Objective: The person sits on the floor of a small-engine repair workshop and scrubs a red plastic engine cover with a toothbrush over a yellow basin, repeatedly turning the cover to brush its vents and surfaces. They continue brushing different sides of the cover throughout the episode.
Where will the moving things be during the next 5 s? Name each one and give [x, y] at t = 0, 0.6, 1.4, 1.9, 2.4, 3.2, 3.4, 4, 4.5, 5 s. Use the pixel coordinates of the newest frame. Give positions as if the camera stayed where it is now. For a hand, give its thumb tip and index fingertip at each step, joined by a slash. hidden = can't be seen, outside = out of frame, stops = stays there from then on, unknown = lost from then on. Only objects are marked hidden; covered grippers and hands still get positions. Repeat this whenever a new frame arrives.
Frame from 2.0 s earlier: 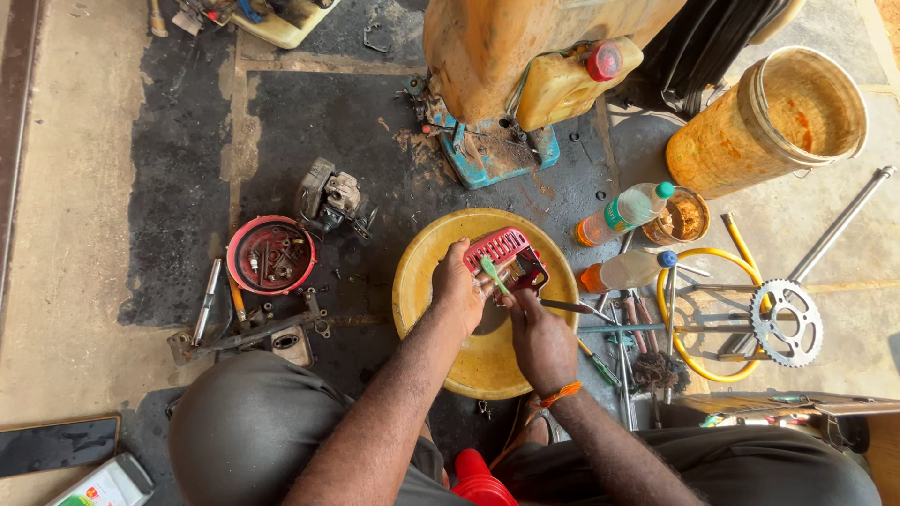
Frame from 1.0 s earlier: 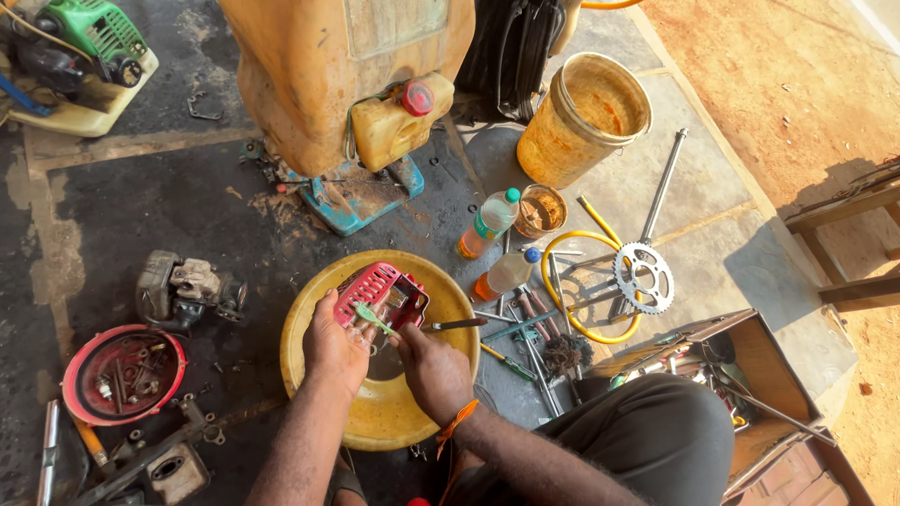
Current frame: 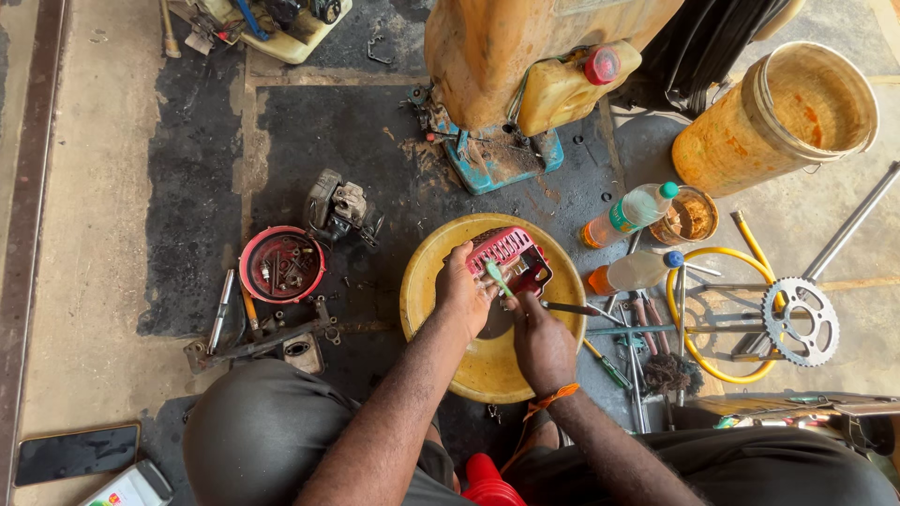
red plastic vented engine cover: [509, 259] [499, 237] [525, 256] [499, 245] [503, 259] [501, 249] [503, 248] [496, 237] [523, 263] [506, 252]
green toothbrush: [501, 282] [564, 274] [567, 269] [502, 342] [549, 280] [515, 312] [506, 305] [534, 296] [528, 294] [525, 306]
left hand: [466, 243]/[484, 244] [503, 248]/[509, 251] [505, 260]/[506, 259] [494, 270]/[498, 249] [491, 231]/[502, 232] [479, 227]/[503, 227] [480, 228]/[506, 229] [482, 218]/[499, 221] [502, 239]/[516, 245] [492, 237]/[508, 241]
right hand: [516, 297]/[526, 299] [573, 273]/[551, 291] [560, 280]/[545, 288] [518, 340]/[517, 339] [568, 302]/[564, 319] [523, 322]/[530, 334] [520, 320]/[528, 331] [545, 320]/[546, 324] [544, 312]/[550, 322] [536, 322]/[543, 336]

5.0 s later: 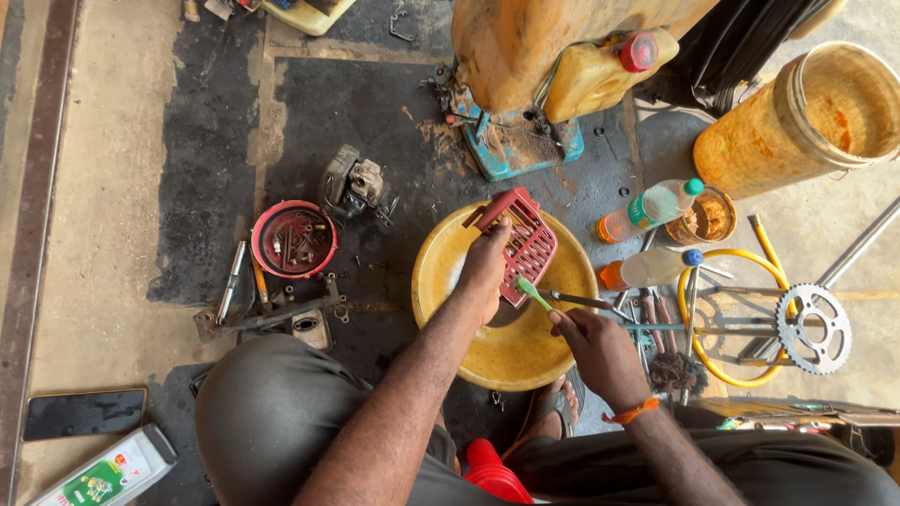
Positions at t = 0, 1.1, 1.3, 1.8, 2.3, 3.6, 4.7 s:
red plastic vented engine cover: [520, 242] [532, 219] [531, 220] [525, 218] [522, 225] [517, 253] [518, 263]
green toothbrush: [537, 297] [562, 294] [547, 297] [536, 310] [530, 303] [505, 332] [530, 289]
left hand: [508, 225]/[523, 231] [526, 209]/[532, 219] [535, 220]/[533, 228] [534, 232]/[530, 248] [526, 237]/[527, 248] [498, 219]/[511, 224] [498, 228]/[516, 241]
right hand: [547, 313]/[553, 328] [573, 310]/[580, 304] [563, 312]/[570, 306] [545, 309]/[549, 316] [538, 316]/[534, 340] [513, 329]/[512, 331] [548, 304]/[555, 310]

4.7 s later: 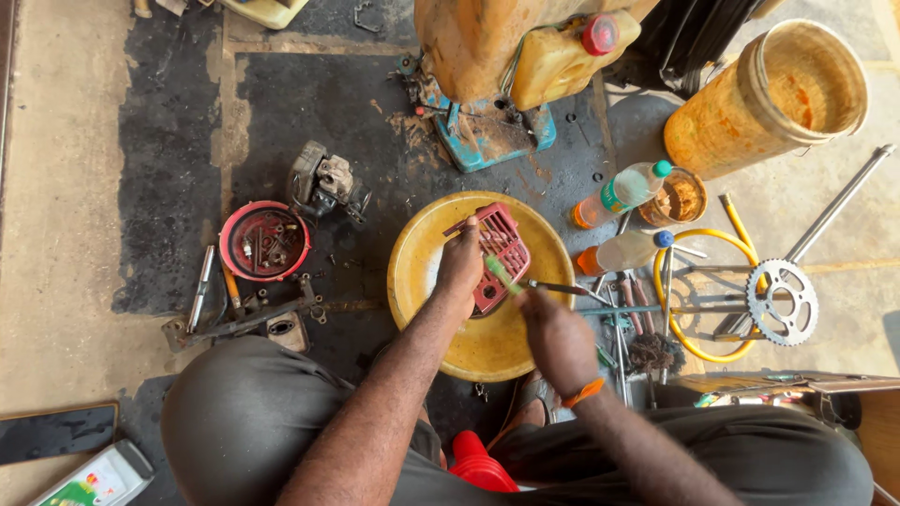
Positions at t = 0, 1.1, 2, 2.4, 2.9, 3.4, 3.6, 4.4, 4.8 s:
red plastic vented engine cover: [495, 253] [494, 240] [504, 251] [483, 240] [503, 252] [485, 229] [481, 238] [494, 256] [491, 254]
green toothbrush: [506, 278] [510, 275] [514, 270] [514, 280] [521, 270] [557, 256] [524, 275] stops
left hand: [473, 219]/[492, 231] [469, 213]/[482, 226] [474, 216]/[484, 241] [466, 213]/[477, 236] [475, 213]/[487, 242] [460, 196]/[474, 216] [473, 212]/[478, 233] [484, 223]/[492, 235] [489, 224]/[488, 241]
right hand: [525, 292]/[533, 297] [525, 295]/[538, 302] [530, 294]/[541, 299] [526, 298]/[539, 300] [536, 292]/[547, 297] [565, 281]/[568, 287] [537, 293]/[544, 292] stops

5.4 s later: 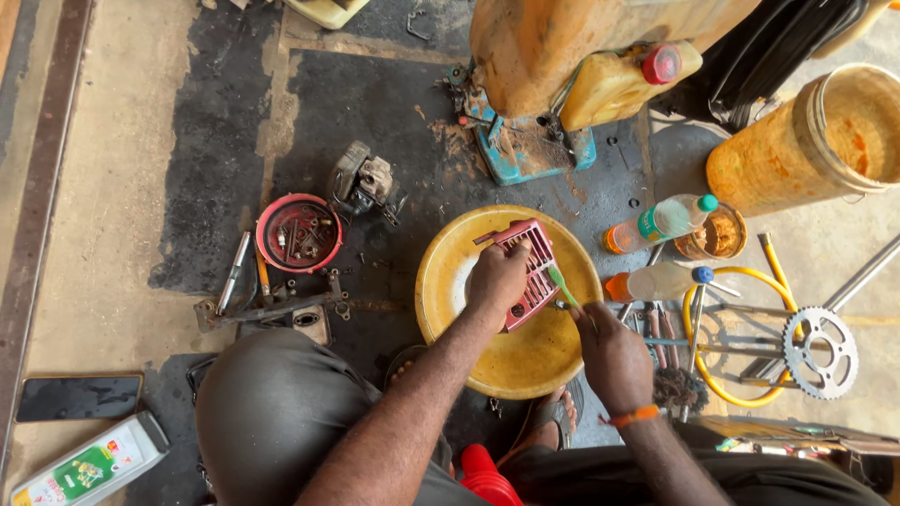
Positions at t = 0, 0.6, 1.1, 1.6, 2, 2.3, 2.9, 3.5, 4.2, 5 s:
red plastic vented engine cover: [526, 271] [525, 275] [527, 274] [518, 246] [520, 255] [523, 262] [510, 241] [527, 249] [540, 284] [540, 285]
green toothbrush: [564, 288] [562, 286] [563, 284] [541, 305] [544, 293] [547, 290] [537, 300] [557, 290] [557, 276] [562, 268]
left hand: [524, 239]/[515, 251] [524, 240]/[516, 259] [527, 241]/[519, 257] [521, 221]/[514, 236] [510, 227]/[517, 238] [515, 227]/[521, 243] [497, 213]/[506, 218] [494, 209]/[515, 216] [533, 248]/[549, 263] [525, 243]/[544, 260]
right hand: [571, 312]/[578, 313] [570, 310]/[576, 313] [569, 311]/[575, 318] [552, 321]/[559, 319] [553, 316]/[561, 316] [559, 311]/[565, 310] [543, 316]/[545, 323] [560, 292]/[554, 311] [569, 301]/[574, 309] [564, 302]/[569, 303]

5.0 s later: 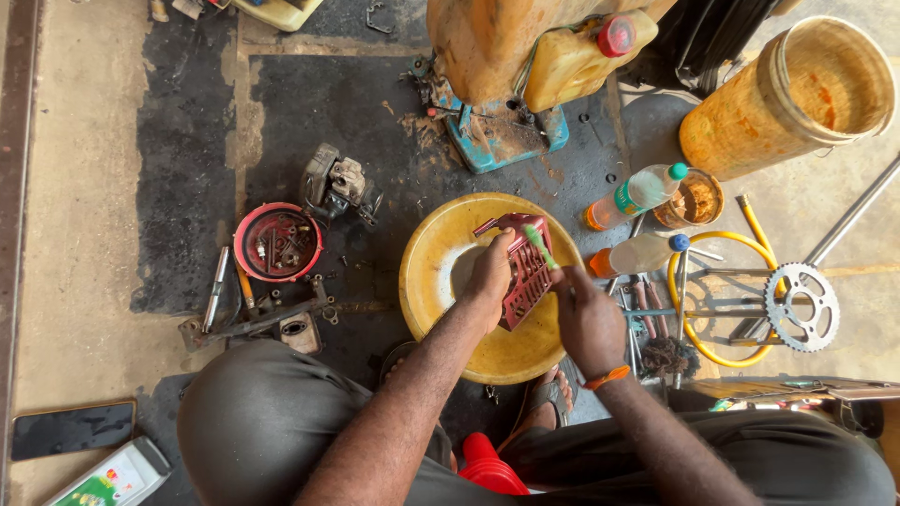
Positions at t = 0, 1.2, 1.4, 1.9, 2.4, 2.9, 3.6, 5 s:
green toothbrush: [543, 250] [533, 259] [539, 260] [534, 268] [531, 283] [533, 273] stops
left hand: [504, 229]/[526, 244] [503, 216]/[533, 231] [507, 218]/[536, 230] [504, 227]/[511, 254] [502, 228]/[501, 252] [501, 230]/[507, 258] [501, 222]/[512, 248] [498, 231]/[515, 257]
right hand: [547, 284]/[553, 285] [551, 279]/[558, 277] [556, 281]/[564, 284] [547, 292]/[562, 292] [548, 299]/[560, 302] [548, 303]/[560, 307] [551, 302]/[560, 302] [545, 298]/[561, 307]

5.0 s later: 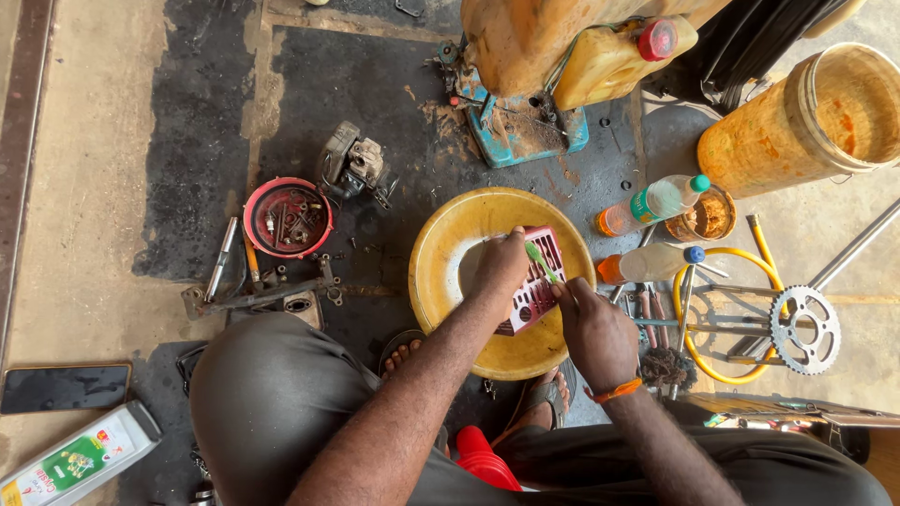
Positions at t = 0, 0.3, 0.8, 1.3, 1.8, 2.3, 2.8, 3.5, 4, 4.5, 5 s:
red plastic vented engine cover: [534, 278] [529, 276] [526, 271] [532, 230] [543, 219] [539, 214] [539, 218] [536, 230] [528, 236] [534, 216] [539, 200]
green toothbrush: [544, 267] [540, 278] [544, 289] [542, 276] [544, 291] [539, 285] [523, 293] [560, 268] [523, 275] [526, 271] [552, 261]
left hand: [512, 227]/[525, 254] [507, 228]/[522, 251] [510, 226]/[529, 248] [509, 206]/[533, 217] [540, 216]/[545, 233] [528, 210]/[538, 224] [507, 187]/[525, 200] [504, 201]/[519, 200] [497, 199]/[507, 200] [481, 192]/[494, 189] [480, 186]/[498, 180]
right hand: [554, 298]/[569, 308] [552, 303]/[568, 313] [555, 307]/[571, 318] [551, 297]/[552, 315] [554, 299]/[542, 323] [558, 299]/[543, 323] [532, 306]/[535, 303] [570, 294]/[553, 305] [534, 295]/[537, 287] [534, 290]/[536, 285] [552, 284]/[539, 284]

